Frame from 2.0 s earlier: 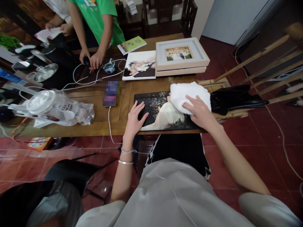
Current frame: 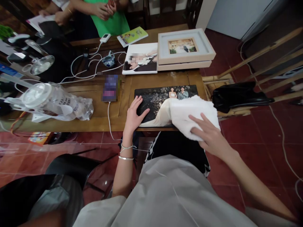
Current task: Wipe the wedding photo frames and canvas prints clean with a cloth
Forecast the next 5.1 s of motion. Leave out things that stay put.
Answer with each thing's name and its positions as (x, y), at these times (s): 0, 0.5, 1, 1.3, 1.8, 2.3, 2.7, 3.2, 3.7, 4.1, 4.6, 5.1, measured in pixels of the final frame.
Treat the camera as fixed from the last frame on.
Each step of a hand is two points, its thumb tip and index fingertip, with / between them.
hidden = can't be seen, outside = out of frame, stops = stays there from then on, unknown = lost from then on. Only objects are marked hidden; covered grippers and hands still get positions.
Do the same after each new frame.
white cloth: (193, 116) (187, 84) (193, 115) (189, 98) (192, 105) (182, 83) (181, 119) (176, 82) (174, 119) (172, 84) (179, 116) (161, 101)
right hand: (203, 137)/(188, 135) (190, 95)/(179, 86) (201, 133)/(186, 133) (196, 113)/(182, 108) (196, 123)/(182, 120) (184, 97)/(171, 90) (185, 134)/(170, 135) (174, 92)/(162, 88) (178, 134)/(162, 134) (170, 96)/(158, 90) (190, 132)/(173, 131) (162, 115)/(147, 114)

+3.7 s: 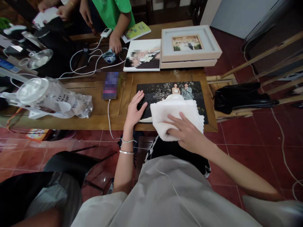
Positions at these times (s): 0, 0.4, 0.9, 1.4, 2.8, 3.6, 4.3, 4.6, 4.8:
white cloth: (176, 119) (175, 83) (182, 115) (163, 100) (198, 111) (197, 96) (193, 78) (198, 103) (197, 116)
right hand: (180, 134)/(164, 134) (172, 94)/(160, 88) (193, 133)/(175, 131) (164, 114)/(148, 113) (205, 130)/(193, 131) (200, 114)/(187, 109) (195, 92)/(185, 88) (204, 122)/(191, 119) (207, 136)/(194, 137)

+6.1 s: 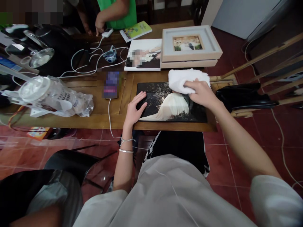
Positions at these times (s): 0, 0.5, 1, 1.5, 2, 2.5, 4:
white cloth: (188, 81) (189, 119) (176, 82) (176, 124) (171, 85) (174, 111) (188, 83)
right hand: (191, 95)/(179, 90) (196, 137)/(181, 136) (175, 95)/(163, 89) (182, 142)/(165, 139) (169, 97)/(156, 92) (181, 127)/(164, 123) (190, 97)/(180, 93)

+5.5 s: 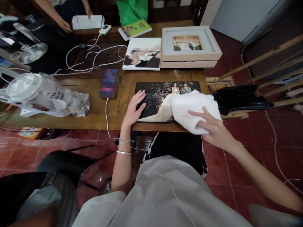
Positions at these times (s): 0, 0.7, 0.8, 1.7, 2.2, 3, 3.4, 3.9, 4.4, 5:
white cloth: (196, 112) (191, 88) (194, 100) (192, 90) (187, 102) (182, 124) (171, 83) (175, 123) (166, 87) (179, 103)
right hand: (206, 132)/(195, 133) (195, 105)/(182, 100) (200, 119)/(187, 116) (199, 108)/(185, 103) (196, 119)/(181, 116) (191, 142)/(174, 141) (172, 96)/(159, 92) (179, 140)/(161, 137) (163, 99)/(149, 93) (184, 119)/(167, 114)

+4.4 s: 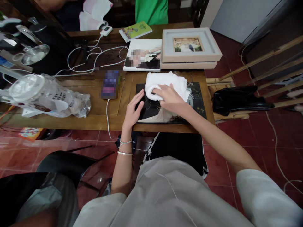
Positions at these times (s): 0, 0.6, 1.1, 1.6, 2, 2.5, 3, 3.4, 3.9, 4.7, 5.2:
white cloth: (167, 88) (179, 104) (155, 83) (197, 102) (191, 101) (194, 98) (192, 100) (195, 87) (196, 112) (195, 121) (192, 82)
right hand: (164, 99)/(150, 94) (184, 120)/(168, 115) (155, 93)/(143, 92) (206, 120)/(193, 118) (202, 117)/(187, 114) (201, 116)/(187, 112) (202, 116)/(190, 114) (197, 102)/(185, 98) (207, 131)/(194, 130) (205, 141)/(192, 141) (196, 96)/(185, 91)

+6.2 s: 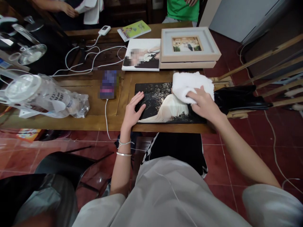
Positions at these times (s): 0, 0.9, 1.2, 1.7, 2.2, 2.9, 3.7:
white cloth: (192, 88) (183, 88) (183, 124) (178, 86) (175, 109) (174, 119) (163, 116)
right hand: (195, 104)/(182, 98) (181, 103)/(170, 98) (188, 142)/(174, 143) (175, 100)/(162, 94) (178, 126)/(163, 124) (178, 134)/(164, 136) (165, 132)/(153, 135)

